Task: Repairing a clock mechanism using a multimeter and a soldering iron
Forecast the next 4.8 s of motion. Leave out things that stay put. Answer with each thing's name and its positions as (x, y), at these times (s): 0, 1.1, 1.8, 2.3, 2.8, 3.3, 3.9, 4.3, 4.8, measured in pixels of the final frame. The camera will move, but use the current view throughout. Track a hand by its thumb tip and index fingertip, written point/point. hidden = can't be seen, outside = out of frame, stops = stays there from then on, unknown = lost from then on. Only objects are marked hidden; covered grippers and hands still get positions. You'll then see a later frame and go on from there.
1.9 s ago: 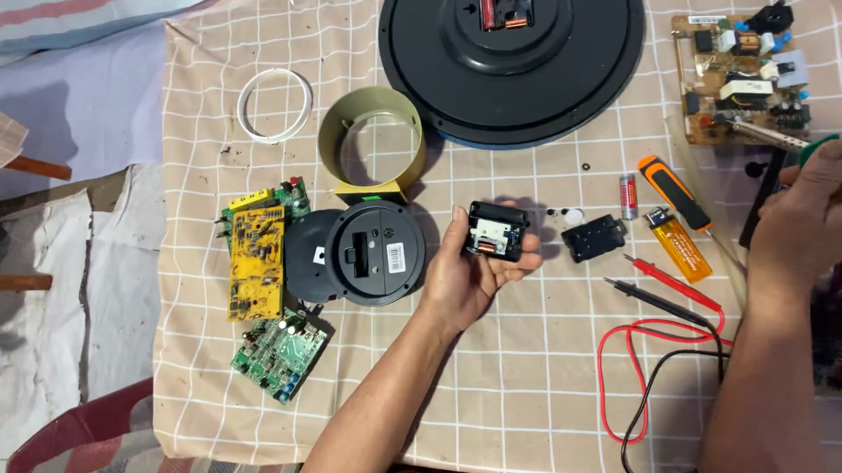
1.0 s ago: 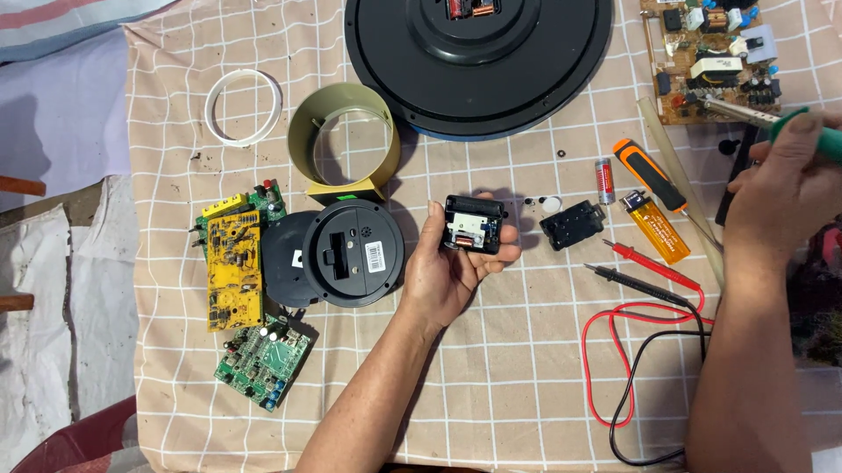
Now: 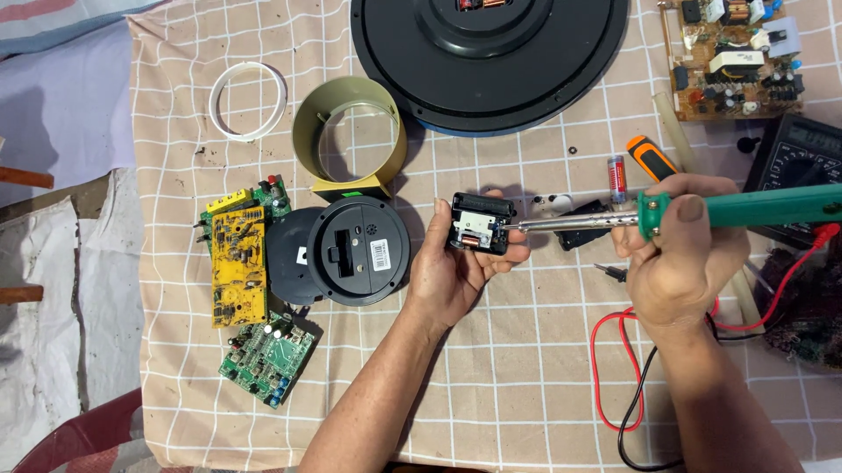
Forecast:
green soldering iron: (684, 213) (664, 211) (682, 215) (672, 223) (671, 218) (836, 170) outside (838, 139) outside
right hand: (684, 197)/(662, 198) (658, 199)/(640, 196) (678, 201)/(663, 198) (667, 211)/(650, 206) (668, 207)/(652, 201) (831, 148)/(821, 144) outside/(840, 112) (823, 113)/(825, 110) (838, 115)/(839, 112)

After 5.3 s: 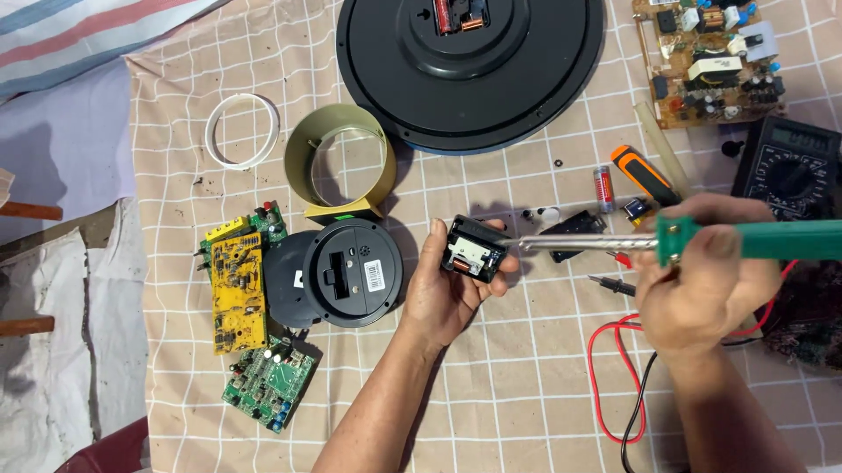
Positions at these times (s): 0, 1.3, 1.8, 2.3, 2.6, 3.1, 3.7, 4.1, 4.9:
small black clock mechanism: (475, 250) (472, 242) (471, 240) (472, 230) (474, 230) (472, 230) (461, 232) stops
green soldering iron: (708, 242) (653, 237) (659, 235) (659, 259) (636, 267) (637, 266) (773, 216) outside (835, 144)
left hand: (437, 222)/(501, 227) (433, 218)/(497, 219) (431, 220)/(489, 210) (440, 227)/(475, 197) (441, 225)/(477, 197) (441, 225)/(476, 198) (424, 224)/(472, 205) (426, 225)/(476, 206) (429, 228)/(480, 209)
right hand: (715, 225)/(682, 215) (647, 226)/(623, 226) (656, 225)/(630, 228) (659, 254)/(641, 233) (632, 262)/(616, 240) (634, 261)/(619, 239) (754, 190)/(747, 179) outside (815, 122)/(822, 112)

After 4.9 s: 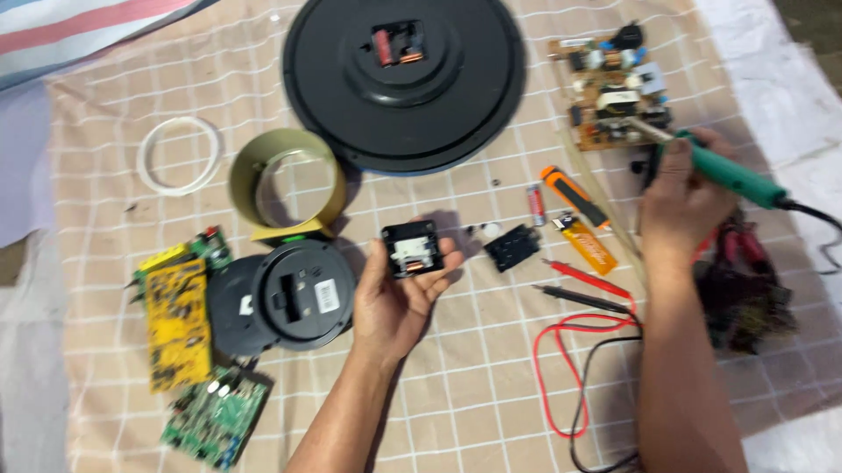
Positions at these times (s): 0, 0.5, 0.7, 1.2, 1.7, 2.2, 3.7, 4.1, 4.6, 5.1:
green soldering iron: (703, 159) (714, 163) (713, 163) (603, 266) (600, 265) (602, 262) (615, 269) (608, 265) (608, 257) (600, 266)
right hand: (687, 142)/(691, 134) (708, 143)/(697, 148) (721, 164)/(672, 191) (596, 261)/(583, 244) (598, 257)/(576, 248) (599, 258)/(580, 246) (608, 261)/(584, 246) (601, 257)/(581, 242) (607, 248)/(582, 259) (601, 257)/(575, 255)

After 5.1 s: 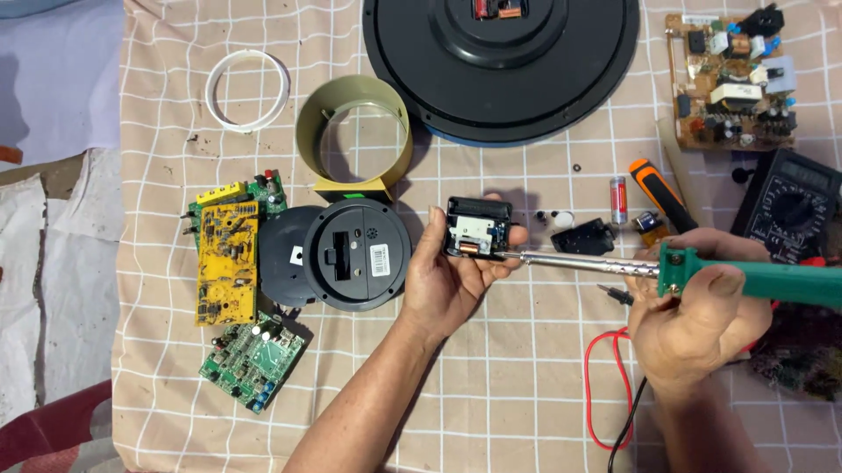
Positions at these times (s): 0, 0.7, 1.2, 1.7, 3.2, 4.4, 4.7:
green soldering iron: (708, 276) (702, 271) (691, 267) (693, 263) (693, 257) outside outside
right hand: (719, 266)/(672, 258) (707, 264)/(676, 248) (694, 257)/(670, 242) (698, 253)/(671, 241) (700, 246)/(676, 233) outside outside

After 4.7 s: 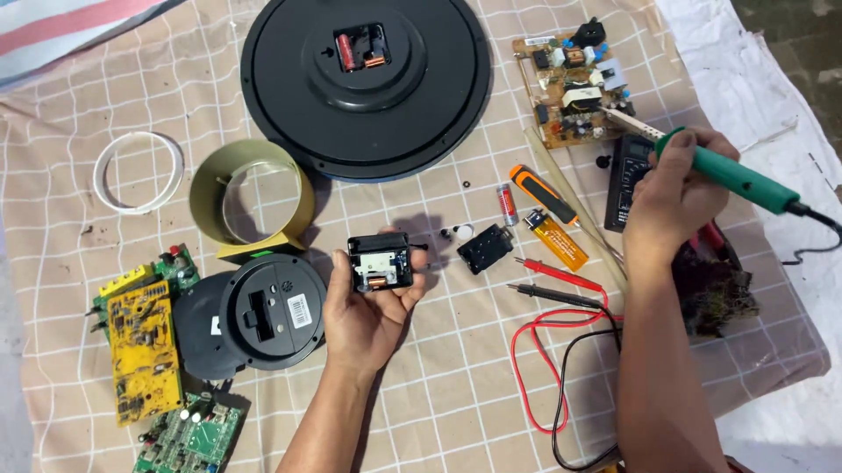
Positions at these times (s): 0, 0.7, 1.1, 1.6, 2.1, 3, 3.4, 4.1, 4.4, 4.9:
small black clock mechanism: (380, 261) (381, 262) (380, 262) (390, 262) (398, 261) (384, 254) (381, 255) stops
green soldering iron: (700, 159) (675, 154) (676, 156) (669, 179) (572, 284) (539, 325) (525, 339) (521, 343) (514, 341) (515, 338)
left hand: (336, 253)/(392, 233) (338, 254)/(393, 233) (338, 254)/(393, 235) (347, 253)/(401, 234) (361, 258)/(404, 231) (355, 265)/(370, 220) (352, 269)/(360, 224) stops
right hand: (690, 138)/(682, 142) (658, 135)/(659, 137) (656, 136)/(660, 136) (683, 184)/(656, 200) (569, 281)/(558, 259) (528, 338)/(534, 288) (517, 354)/(522, 305) (511, 358)/(510, 308) (503, 357)/(504, 310) (503, 356)/(504, 306)

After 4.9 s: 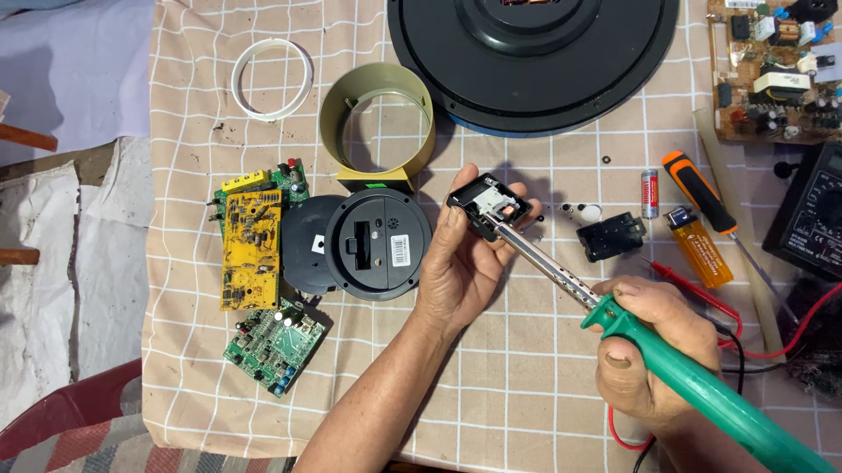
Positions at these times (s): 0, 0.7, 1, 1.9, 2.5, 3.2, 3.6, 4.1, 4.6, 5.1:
small black clock mechanism: (489, 206) (488, 210) (485, 207) (487, 213) (490, 213) (503, 222) (502, 224) (510, 226) (535, 242) (529, 249)
green soldering iron: (631, 334) (638, 342) (666, 360) (804, 163) outside outside (807, 250) (794, 264) stops
left hand: (461, 215)/(473, 172) (452, 212)/(476, 171) (448, 208)/(476, 170) (449, 201)/(506, 186) (446, 190)/(512, 183) (464, 205)/(522, 196) (463, 205)/(524, 197) (473, 205)/(538, 199) (494, 215)/(546, 217) (498, 223)/(549, 228)
right hand: (614, 348)/(624, 297) (624, 358)/(631, 303) (666, 379)/(660, 315) (784, 155)/(778, 164) outside (833, 224)/outside (808, 276)/(821, 239) (610, 294)/(666, 220) (545, 281)/(584, 235) (531, 284)/(557, 234)

